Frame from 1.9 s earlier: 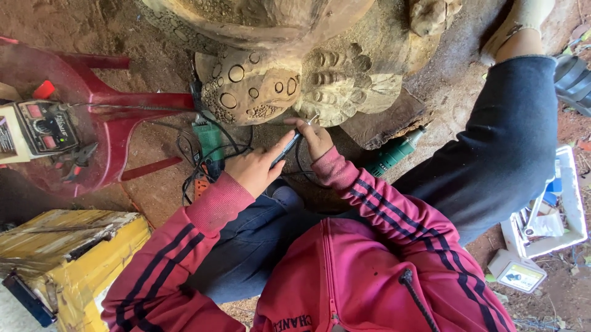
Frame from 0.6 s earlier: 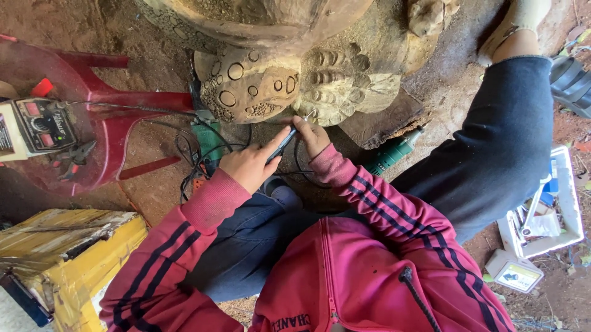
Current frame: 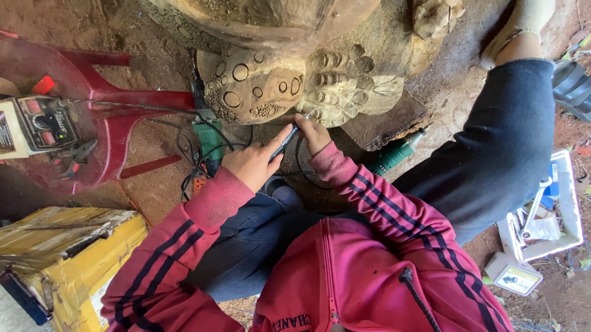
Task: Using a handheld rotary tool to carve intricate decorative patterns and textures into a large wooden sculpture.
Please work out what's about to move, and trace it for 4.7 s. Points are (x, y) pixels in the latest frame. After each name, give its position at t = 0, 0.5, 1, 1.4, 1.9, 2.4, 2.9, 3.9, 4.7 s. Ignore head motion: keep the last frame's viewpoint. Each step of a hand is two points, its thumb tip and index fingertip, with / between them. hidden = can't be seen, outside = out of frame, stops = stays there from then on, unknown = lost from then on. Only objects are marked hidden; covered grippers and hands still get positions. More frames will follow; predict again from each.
black handheld rotary carving tool: (286, 140) (286, 139) (286, 139) (283, 148) (308, 161) (326, 156) (324, 156) (309, 143) (311, 148)
left hand: (279, 158)/(288, 125) (279, 157)/(288, 124) (278, 157)/(286, 124) (281, 167)/(275, 130) (315, 182)/(304, 151) (334, 173)/(323, 153) (333, 171)/(322, 151) (322, 154)/(309, 138) (322, 160)/(308, 144)
right hand: (292, 114)/(283, 124) (290, 108)/(283, 123) (291, 109)/(287, 126) (285, 122)/(285, 141) (305, 144)/(308, 150) (318, 137)/(316, 137) (316, 136)/(320, 137) (298, 124)/(310, 129) (304, 127)/(315, 132)

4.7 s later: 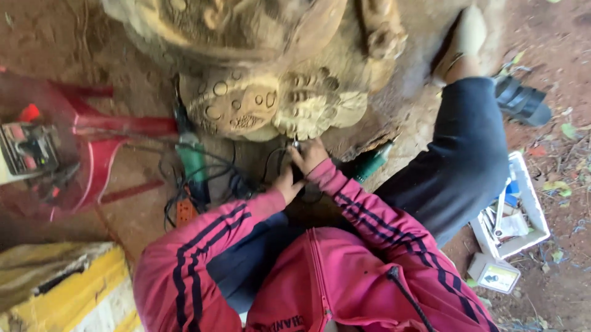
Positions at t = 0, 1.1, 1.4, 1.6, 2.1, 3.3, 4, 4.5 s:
black handheld rotary carving tool: (296, 169) (297, 173) (287, 168) (291, 166) (288, 163) stops
left hand: (307, 179)/(293, 167) (304, 184)/(294, 180) (289, 184)/(281, 178) (291, 176)/(283, 174) (288, 175)/(279, 169) (286, 175)/(277, 162) stops
right hand: (288, 150)/(299, 154) (300, 147)/(292, 155) (290, 148)/(288, 159) (294, 145)/(290, 157) (299, 147)/(293, 147) (297, 146)/(290, 148) (295, 143)/(286, 146) (294, 144)/(285, 146)

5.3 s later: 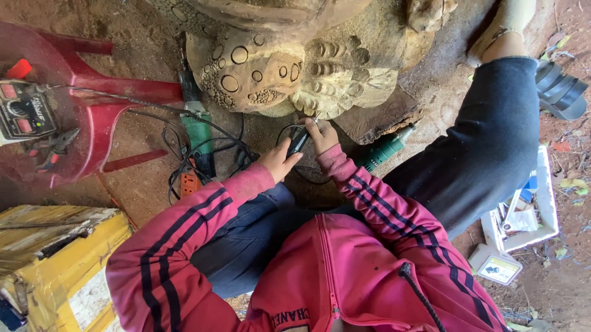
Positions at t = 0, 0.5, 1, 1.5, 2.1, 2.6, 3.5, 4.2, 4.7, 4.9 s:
black handheld rotary carving tool: (298, 142) (296, 146) (298, 144) (302, 143) (303, 151) (302, 155) (304, 153) stops
left hand: (299, 156)/(291, 148) (299, 158)/(291, 152) (301, 156)/(294, 152) (305, 156)/(296, 149) (307, 163)/(300, 157) (307, 164)/(301, 160) (307, 166)/(296, 154) stops
right hand: (308, 120)/(299, 123) (300, 121)/(303, 134) (300, 120)/(301, 131) (305, 121)/(307, 132) (303, 127)/(305, 134) (299, 130)/(307, 137) (309, 133)/(306, 133) (308, 129)/(309, 142) (313, 127)/(304, 130) (308, 126)/(301, 126)

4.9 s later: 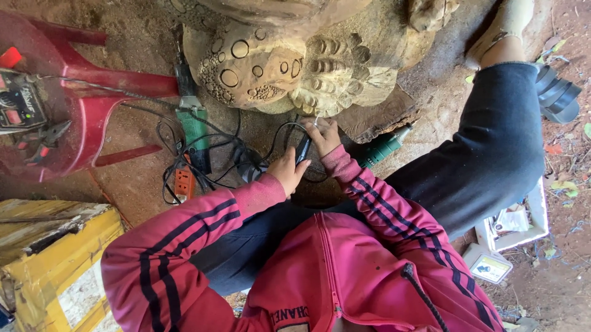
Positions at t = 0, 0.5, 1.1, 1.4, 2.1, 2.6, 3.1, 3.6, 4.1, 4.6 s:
black handheld rotary carving tool: (303, 148) (303, 148) (303, 148) (304, 147) (301, 150) (300, 151) (301, 151) (316, 156) (343, 161) (380, 132)
left hand: (306, 160)/(293, 156) (307, 159)/(294, 152) (307, 159)/(292, 152) (307, 158)/(292, 149) (305, 162)/(289, 153) (304, 164)/(288, 155) (304, 163)/(288, 154) (320, 166)/(309, 161) (347, 187)/(337, 164) (379, 128)/(373, 131)
right hand: (307, 124)/(299, 124) (310, 123)/(300, 123) (307, 122)/(298, 123) (310, 123)/(300, 121) (304, 124)/(297, 128) (305, 126)/(299, 132) (305, 126)/(305, 141) (319, 125)/(312, 135) (348, 127)/(336, 145) (362, 84)/(353, 91)

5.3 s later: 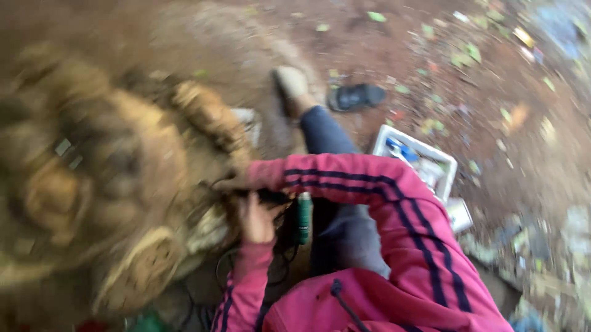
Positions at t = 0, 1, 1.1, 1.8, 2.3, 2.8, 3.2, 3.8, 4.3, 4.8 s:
black handheld rotary carving tool: (259, 194) (279, 195) (277, 195) (276, 195) (279, 193) stops
left hand: (254, 194)/(248, 187) (266, 187)/(268, 187) (267, 188)/(269, 187) stops
right hand: (215, 189)/(227, 191) (242, 192)/(249, 189) (240, 195)/(251, 191) (242, 192)/(256, 187) (247, 188)/(256, 185) (240, 187)/(256, 182) stops

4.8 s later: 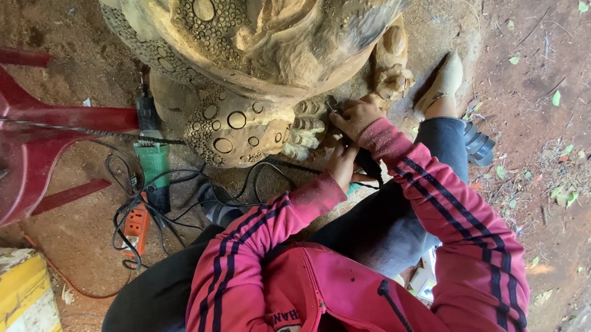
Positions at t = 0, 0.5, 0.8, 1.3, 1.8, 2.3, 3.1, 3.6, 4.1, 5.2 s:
right hand: (327, 117)/(339, 122) (330, 114)/(340, 119) (329, 114)/(340, 120) (332, 112)/(343, 120) (336, 112)/(348, 123) stops

